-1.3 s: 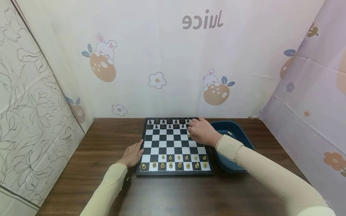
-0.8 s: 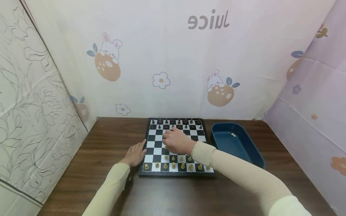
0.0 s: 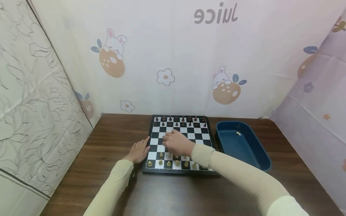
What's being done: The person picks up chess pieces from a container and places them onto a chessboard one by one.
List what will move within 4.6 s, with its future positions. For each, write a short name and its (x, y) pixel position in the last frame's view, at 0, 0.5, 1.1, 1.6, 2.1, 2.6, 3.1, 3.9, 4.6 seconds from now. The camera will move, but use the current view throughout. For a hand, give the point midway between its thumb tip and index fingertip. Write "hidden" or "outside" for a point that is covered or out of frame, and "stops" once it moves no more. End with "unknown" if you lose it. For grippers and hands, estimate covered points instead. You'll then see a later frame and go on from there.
gold chess pawn: (238, 133) (238, 133) hidden hidden hidden hidden (230, 136) (191, 139) hidden
right hand: (172, 148) (216, 133) (244, 135) (243, 135) (243, 134) (241, 135) (237, 134) (197, 136) (159, 150)

